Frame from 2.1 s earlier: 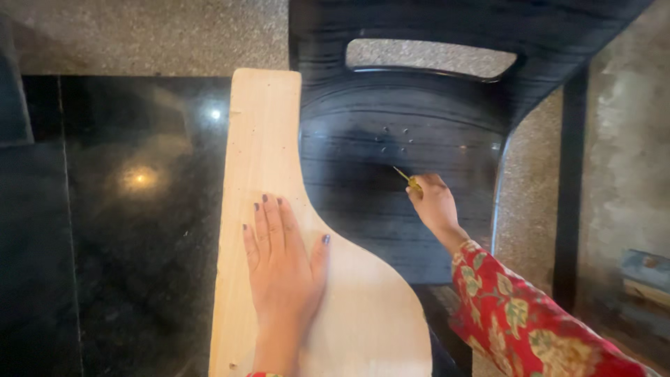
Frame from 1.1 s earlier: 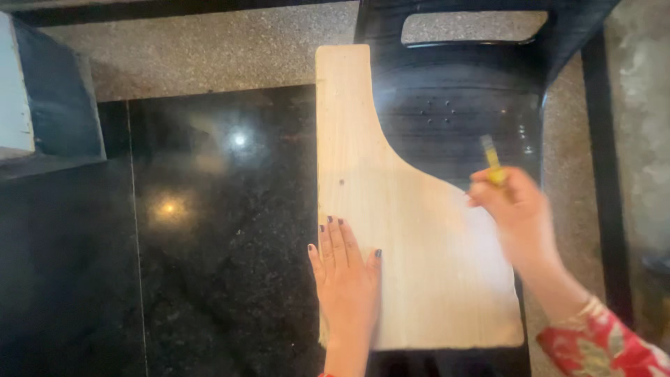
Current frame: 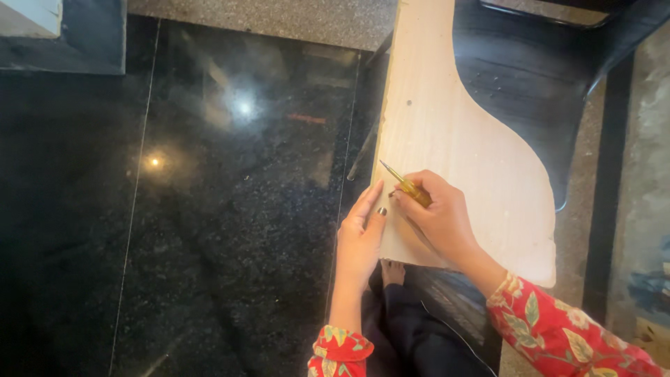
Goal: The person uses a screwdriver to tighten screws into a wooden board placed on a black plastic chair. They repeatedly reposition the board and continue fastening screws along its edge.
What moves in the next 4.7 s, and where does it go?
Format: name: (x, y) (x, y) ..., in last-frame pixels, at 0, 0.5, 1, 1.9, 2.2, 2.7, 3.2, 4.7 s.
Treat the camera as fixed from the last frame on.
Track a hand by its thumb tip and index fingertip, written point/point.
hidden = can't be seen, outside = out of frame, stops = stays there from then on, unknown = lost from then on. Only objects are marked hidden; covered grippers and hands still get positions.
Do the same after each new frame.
yellow-handled screwdriver: (407, 186) (401, 197) (394, 201) (417, 173) (418, 176) (407, 181) (405, 181) (391, 187)
left hand: (382, 214)/(379, 181) (381, 209)/(379, 180) (382, 207)/(379, 186) (385, 202)/(382, 194) (385, 200)/(380, 192) (385, 197)/(383, 190) stops
right hand: (399, 196)/(402, 186) (396, 203)/(400, 189) (391, 211)/(391, 194) (427, 183)/(415, 160) (433, 185)/(426, 169) (422, 188)/(412, 176) (420, 188)/(409, 177) (398, 183)/(420, 178)

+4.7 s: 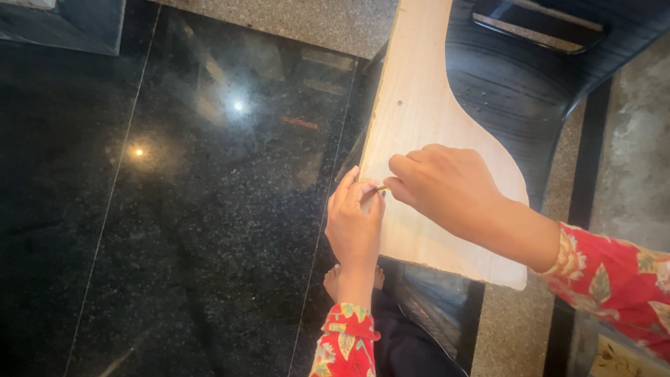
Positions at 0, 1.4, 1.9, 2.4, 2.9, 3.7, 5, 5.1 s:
yellow-handled screwdriver: (384, 187) (378, 183) (386, 169) (384, 184) (390, 179) (388, 181) (392, 167) (391, 167)
left hand: (378, 196)/(374, 186) (379, 187)/(372, 184) (373, 196)/(375, 171) (386, 190)/(384, 178) (367, 188)/(372, 160) (381, 187)/(382, 168) stops
right hand: (391, 184)/(413, 181) (380, 191)/(370, 179) (375, 178)/(398, 171) (387, 201)/(375, 172) (386, 190)/(395, 177) (397, 192)/(392, 178) (384, 178)/(409, 167) (382, 176)/(410, 169)

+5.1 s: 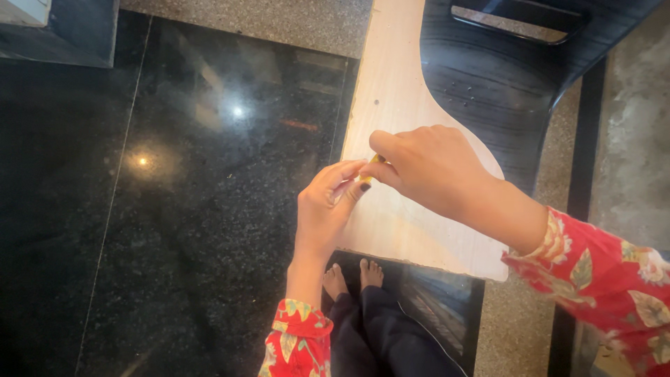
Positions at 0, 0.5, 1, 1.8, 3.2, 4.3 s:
yellow-handled screwdriver: (375, 162) (365, 169) (371, 165) (370, 172) (359, 179) (353, 167)
left hand: (368, 184)/(365, 161) (366, 179)/(364, 159) (361, 178)/(365, 154) (366, 179)/(360, 160) (355, 187)/(358, 164) (358, 171)/(351, 156)
right hand: (366, 171)/(393, 163) (367, 190)/(370, 165) (366, 173)/(388, 164) (375, 182)/(380, 168) (381, 178)/(370, 177) (368, 170)/(356, 164)

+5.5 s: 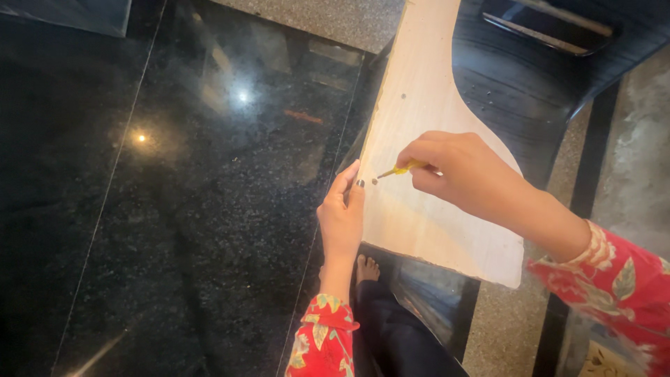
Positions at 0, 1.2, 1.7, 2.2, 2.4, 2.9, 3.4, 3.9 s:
yellow-handled screwdriver: (401, 170) (381, 179) (382, 180) (400, 172) (385, 174) (380, 177) stops
right hand: (416, 175)/(405, 165) (415, 181)/(396, 177) (391, 185)/(401, 179) (411, 181)/(404, 169) (420, 176)/(397, 172) (416, 180)/(402, 179) (409, 187)/(399, 184) (406, 178)/(394, 177)

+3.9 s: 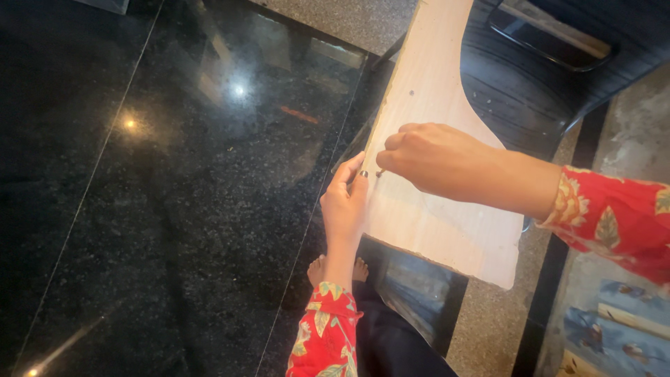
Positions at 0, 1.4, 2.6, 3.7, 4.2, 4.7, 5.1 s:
yellow-handled screwdriver: (382, 171) (388, 164) (380, 170) (388, 172) (395, 171) (391, 174) (402, 172)
right hand: (409, 171)/(397, 169) (424, 165)/(394, 163) (420, 177)/(397, 172) (409, 174)/(402, 170) (404, 169)/(401, 172) (407, 178)/(403, 174) (409, 176)/(413, 173)

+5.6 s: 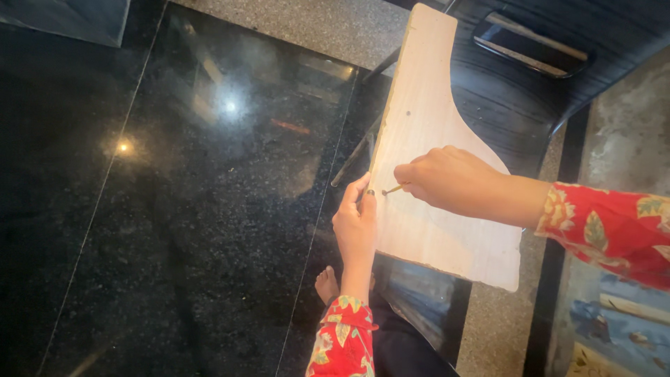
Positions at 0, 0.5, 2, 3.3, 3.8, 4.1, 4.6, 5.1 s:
yellow-handled screwdriver: (399, 187) (397, 189) (399, 192) (393, 195) (402, 195) (419, 190) (400, 185) (390, 188)
right hand: (410, 189)/(416, 186) (417, 195)/(413, 186) (420, 195)/(409, 188) (416, 200)/(414, 193) (407, 188)/(414, 194) (409, 199)/(412, 195) (422, 190)/(402, 188) (420, 191)/(410, 190)

